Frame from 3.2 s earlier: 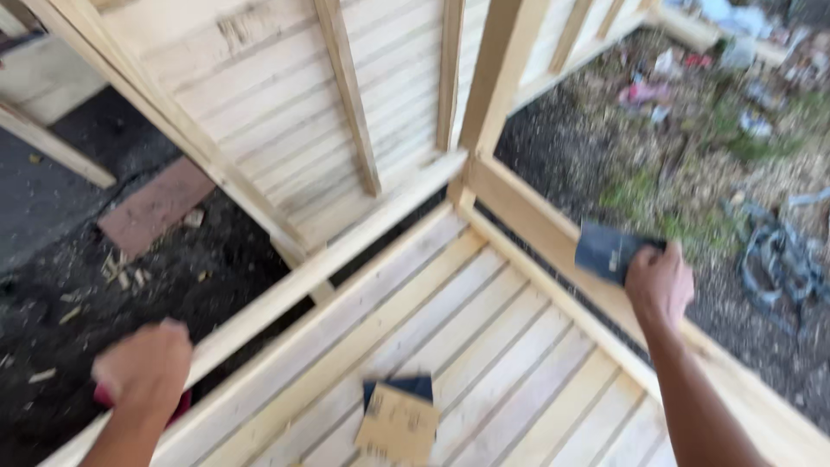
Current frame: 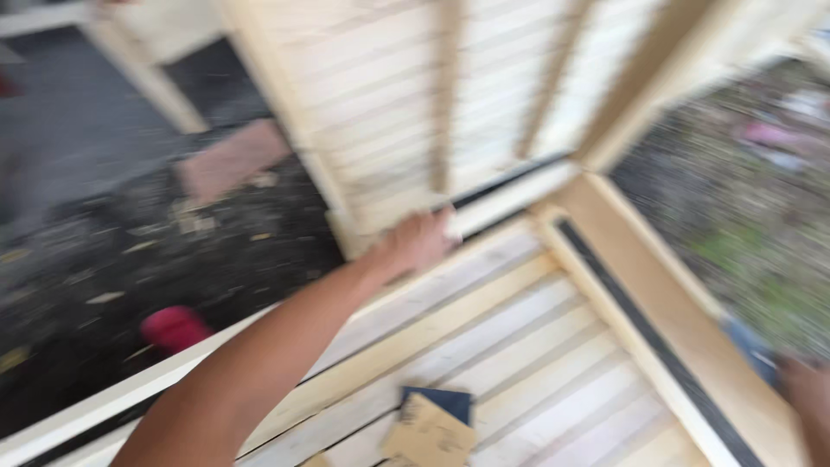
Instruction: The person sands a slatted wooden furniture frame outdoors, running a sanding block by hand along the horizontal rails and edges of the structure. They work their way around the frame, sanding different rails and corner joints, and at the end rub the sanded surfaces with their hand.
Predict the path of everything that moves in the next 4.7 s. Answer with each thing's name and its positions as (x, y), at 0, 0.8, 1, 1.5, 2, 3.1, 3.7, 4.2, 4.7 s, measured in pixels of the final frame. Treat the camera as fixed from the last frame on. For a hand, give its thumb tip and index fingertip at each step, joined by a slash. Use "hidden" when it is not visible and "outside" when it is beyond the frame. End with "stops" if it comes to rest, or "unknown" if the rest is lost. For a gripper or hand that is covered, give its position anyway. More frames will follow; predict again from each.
sandpaper sheet, black with tan backing: hidden (776, 380) (791, 370) (789, 224) (794, 276) (504, 238) (495, 229) (526, 219) (530, 231)
left hand: (452, 246)/(438, 219) (492, 226)/(479, 235) (486, 227)/(465, 231) (497, 218)/(457, 219) (592, 243)/(585, 225) (478, 259)/(475, 233) (479, 215)/(470, 217) (534, 231)/(513, 204) (536, 249)/(519, 205)

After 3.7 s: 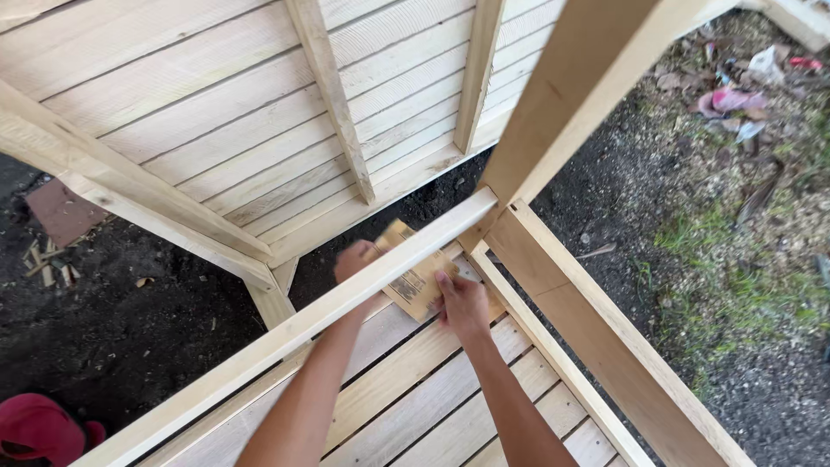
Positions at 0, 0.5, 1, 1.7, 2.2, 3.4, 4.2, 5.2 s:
sandpaper sheet, black with tan backing: (411, 271) (445, 263) (454, 274) (422, 270) (451, 250) (444, 261) (400, 290) (346, 339)
left hand: (389, 254)/(379, 256) (456, 279)/(425, 243) (464, 298)/(436, 241) (422, 283)/(418, 267) (437, 276)/(437, 259) (426, 274)/(431, 263) (389, 311)/(390, 287) (338, 348)/(348, 322)
right hand: (439, 272)/(435, 295) (465, 280)/(466, 296) (531, 252)/(566, 245) (550, 279)/(582, 283) (549, 280)/(582, 285) (549, 282)/(586, 286) (543, 286)/(584, 290) (540, 286)/(580, 292)

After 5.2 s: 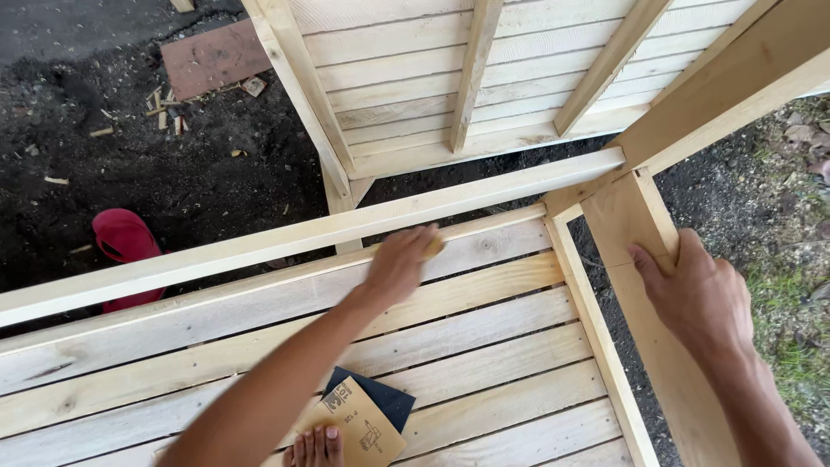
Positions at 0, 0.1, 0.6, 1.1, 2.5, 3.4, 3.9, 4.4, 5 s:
sandpaper sheet, black with tan backing: (428, 245) (411, 253) (442, 238) (412, 248) (486, 228) (521, 216) (526, 218) (404, 243) (515, 226)
left hand: (419, 249)/(435, 232) (408, 255)/(421, 233) (435, 247)/(444, 227) (405, 257)/(421, 236) (482, 234)/(486, 218) (515, 223)/(515, 209) (528, 225)/(526, 217) (408, 252)/(402, 243) (508, 235)/(523, 210)
right hand: (636, 249)/(669, 269) (634, 250)/(669, 269) (633, 246)/(668, 262) (502, 243)/(513, 204) (626, 227)/(635, 224) (637, 229)/(643, 219) (635, 229)/(642, 214) (633, 231)/(649, 230) (640, 232)/(670, 217)

